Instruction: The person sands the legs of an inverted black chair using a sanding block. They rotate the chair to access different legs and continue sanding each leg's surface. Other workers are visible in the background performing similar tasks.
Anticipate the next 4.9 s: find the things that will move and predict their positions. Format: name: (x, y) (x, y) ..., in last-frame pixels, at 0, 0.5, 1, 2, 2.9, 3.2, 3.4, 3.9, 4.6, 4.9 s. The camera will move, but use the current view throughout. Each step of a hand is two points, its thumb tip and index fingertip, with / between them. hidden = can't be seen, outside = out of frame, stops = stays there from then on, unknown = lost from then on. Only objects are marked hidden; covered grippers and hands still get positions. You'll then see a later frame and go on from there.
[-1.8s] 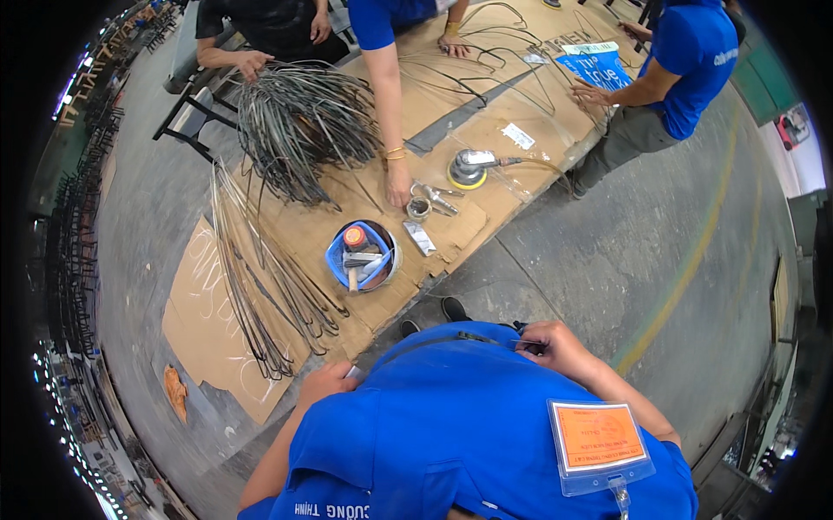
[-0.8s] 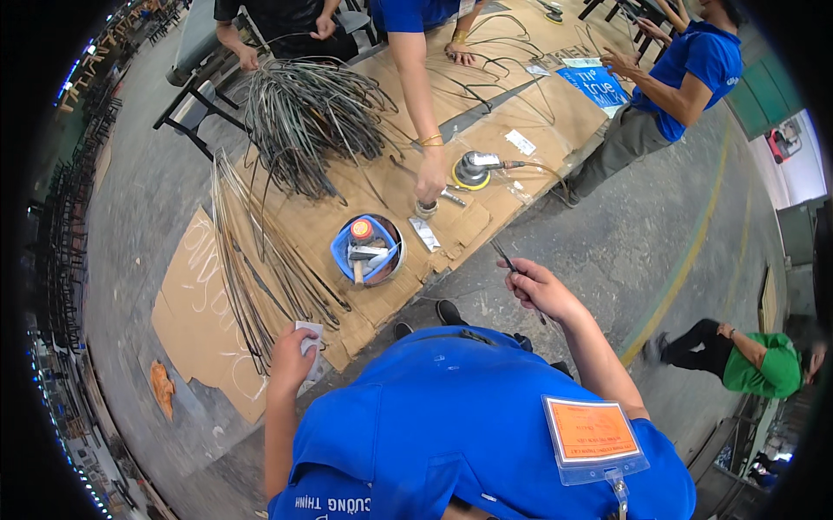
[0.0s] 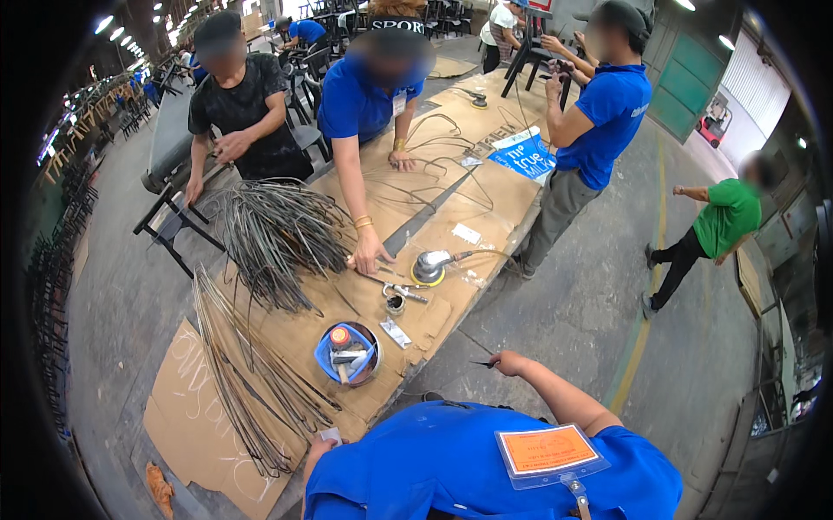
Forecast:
grey sandpaper sheet: (331, 435) (336, 434) (341, 430) (352, 420) (406, 392) (446, 373) (464, 375) (464, 386) (429, 376) (398, 392)
long thin pointed metal blade: (484, 364) (469, 373) (469, 369) (465, 370) (422, 367) (468, 354) (488, 355) (487, 367) (445, 344) (414, 353)
short flat metal strip: hidden hidden hidden (351, 353) (351, 353) (351, 353) (355, 351) (352, 352) (349, 366) (358, 382)
left hand: (334, 435)/(339, 432) (341, 437)/(344, 435) (343, 442)/(344, 439) (360, 414)/(350, 404) (414, 389)/(407, 380) (360, 359)/(357, 360) (343, 355)/(336, 353) (345, 354)/(340, 353) (329, 380)/(327, 372) (339, 397)/(333, 392)
right hand: (494, 365)/(486, 364) (482, 378)/(471, 375) (480, 374)/(470, 370) (473, 373)/(467, 371) (419, 383)/(418, 375) (456, 364)/(462, 362) (476, 365)/(485, 367) (477, 377)/(486, 379) (438, 355)/(434, 351) (402, 367)/(396, 363)

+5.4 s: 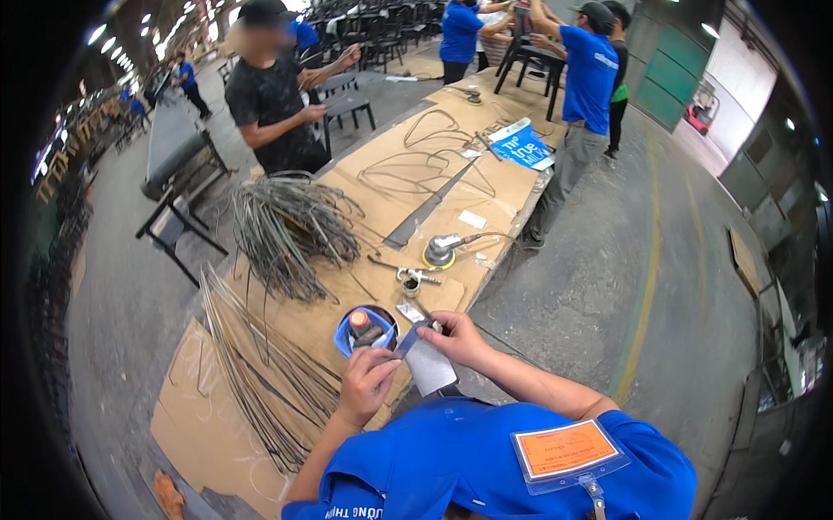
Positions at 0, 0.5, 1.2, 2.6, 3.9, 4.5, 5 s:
grey sandpaper sheet: (429, 364) (423, 375) (429, 381) (430, 386) (446, 362) (348, 386) (349, 408)
long thin pointed metal blade: (431, 321) (423, 338) (429, 342) (428, 348) (459, 339) (427, 288) (425, 287)
short flat metal strip: (407, 341) (405, 349) (412, 356) (416, 358) hidden hidden hidden
left hand: (393, 373)/(398, 360) (398, 367)/(393, 358) (406, 372)/(402, 365) (411, 368)/(411, 371) (436, 363)/(440, 350) (342, 383)/(340, 380) (342, 407)/(339, 404)
right hand: (418, 333)/(420, 330) (411, 350)/(415, 342) (416, 353)/(423, 348) (419, 368)/(424, 359) (455, 348)/(451, 342) (441, 285)/(434, 285) (415, 286)/(418, 287)

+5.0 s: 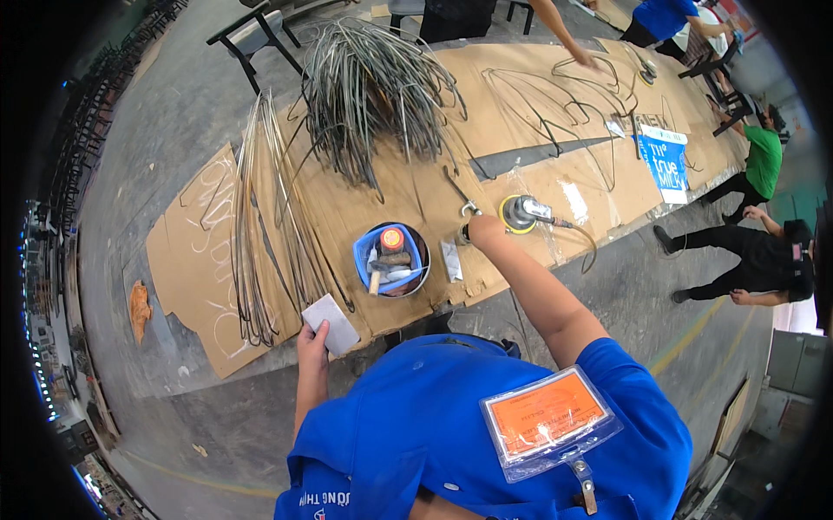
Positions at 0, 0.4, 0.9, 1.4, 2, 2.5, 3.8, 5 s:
grey sandpaper sheet: (331, 324) (328, 320) (328, 313) (326, 314) (329, 294) (324, 325) (378, 477) outside
long thin pointed metal blade: (483, 241) (482, 238) (481, 234) (488, 238) (481, 213) (506, 247) (550, 299) (549, 346)
left hand: (324, 322)/(324, 313) (323, 317)/(323, 310) (322, 308)/(322, 302) (319, 312)/(319, 305) (324, 293)/(324, 286) (313, 326)/(287, 307) (374, 499)/(356, 465) outside
right hand: (474, 231)/(476, 232) (483, 231)/(484, 233) (484, 238)/(479, 235) (488, 244)/(484, 240) (477, 213)/(476, 208) (499, 250)/(499, 244) (551, 301)/(551, 297) (553, 345)/(550, 344)

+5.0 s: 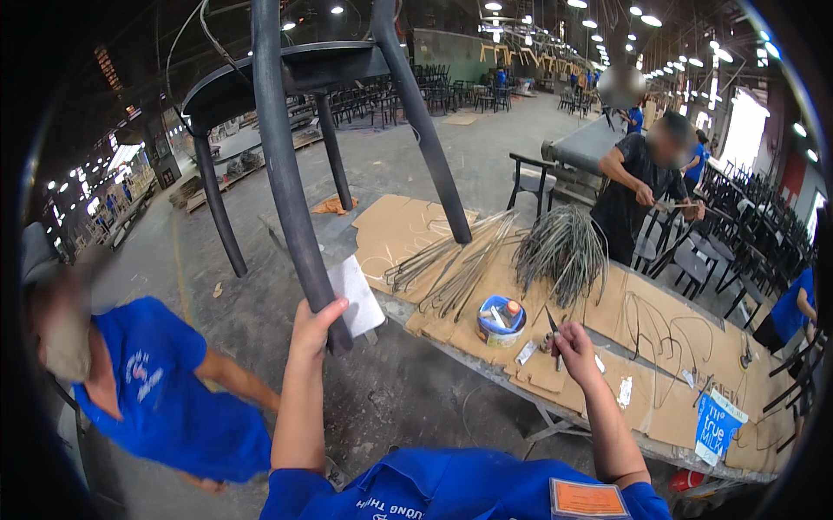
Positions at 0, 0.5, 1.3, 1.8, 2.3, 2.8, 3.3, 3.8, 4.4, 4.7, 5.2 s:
grey sandpaper sheet: (354, 296) (317, 292) (314, 271) (338, 260) (336, 258) (317, 256) (310, 256) (309, 256) (311, 250) (314, 241) (310, 232)
long thin pointed metal blade: (554, 335) (457, 150) (408, 88) (421, 85) (403, 74) (381, 81) (375, 80) (371, 81) (332, 129) (315, 153) (278, 215)
black wooden chair: (299, 78) (253, 92) (278, 85) (304, 77) (301, 77) (283, 82) (275, 85) (273, 86) (257, 137) (270, 190) (272, 195)
left hand: (345, 299)/(338, 296) (306, 301)/(303, 297) (306, 284)/(302, 279) (331, 274)/(326, 270) (330, 273)/(322, 263) (311, 271)/(304, 264) (304, 271)/(298, 264) (302, 271)/(296, 264) (306, 265)/(299, 258) (307, 257)/(308, 251) (308, 243)/(304, 244)
right hand: (556, 338)/(556, 334) (465, 151)/(454, 136) (385, 96)/(397, 84) (436, 95)/(413, 86) (414, 82)/(399, 77) (394, 88)/(378, 83) (389, 85)/(372, 83) (384, 87)/(370, 83) (392, 77)/(376, 68) unknown

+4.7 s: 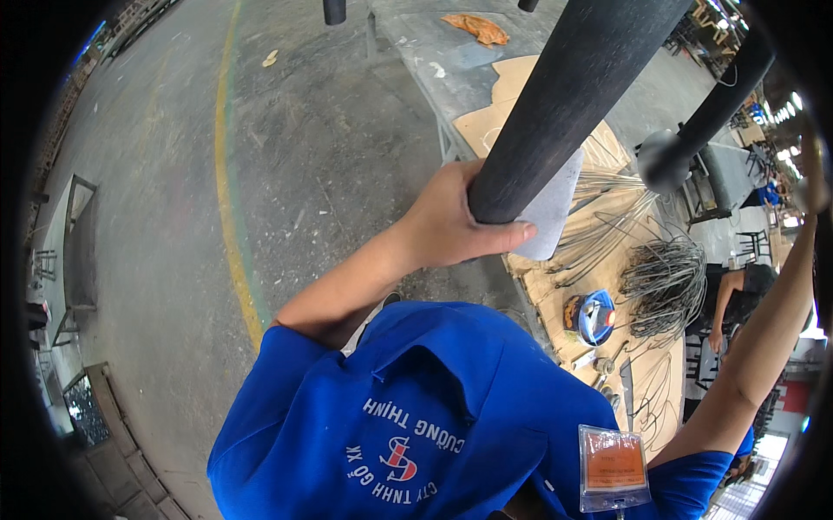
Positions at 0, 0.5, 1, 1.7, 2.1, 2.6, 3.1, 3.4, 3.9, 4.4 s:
grey sandpaper sheet: (549, 208) (537, 161) (527, 143) (530, 174) hidden (709, 1) hidden hidden hidden hidden
long thin pointed metal blade: (753, 185) (642, 302) (334, 414) hidden hidden hidden hidden hidden hidden hidden
black wooden chair: (586, 65) (547, 54) outside hidden hidden hidden hidden hidden hidden hidden
left hand: (524, 240)/(517, 202) (523, 184)/(508, 168) (512, 165)/(499, 152) (512, 203)/(500, 179) (496, 232)/(495, 205) (448, 217)/(445, 187) (432, 211)/(427, 177) (425, 209)/(418, 178) (421, 211)/(416, 178) (401, 210)/(388, 174)

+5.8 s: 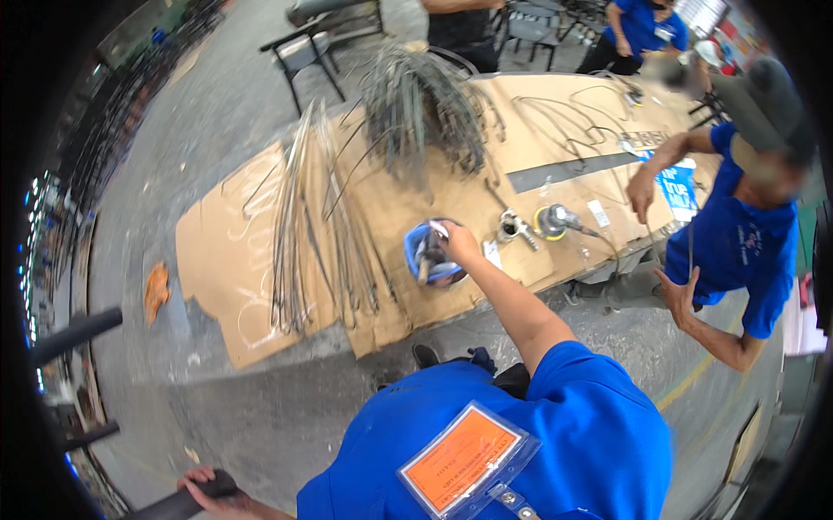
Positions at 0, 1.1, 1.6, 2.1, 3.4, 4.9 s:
grey sandpaper sheet: hidden (493, 233) (504, 222) (189, 421) (134, 355) outside
black wooden chair: (72, 429) (95, 473) hidden hidden hidden hidden
flat white strip: (439, 230) (463, 233) hidden hidden hidden hidden
left hand: (183, 481)/(185, 477) (174, 477)/(181, 477) (186, 483)/(189, 482) (211, 494)/(195, 489) outside outside
right hand: (442, 241)/(441, 225) (480, 233)/(474, 232) (491, 231)/(505, 223) (214, 447)/(173, 412) (134, 366)/(139, 375) unknown

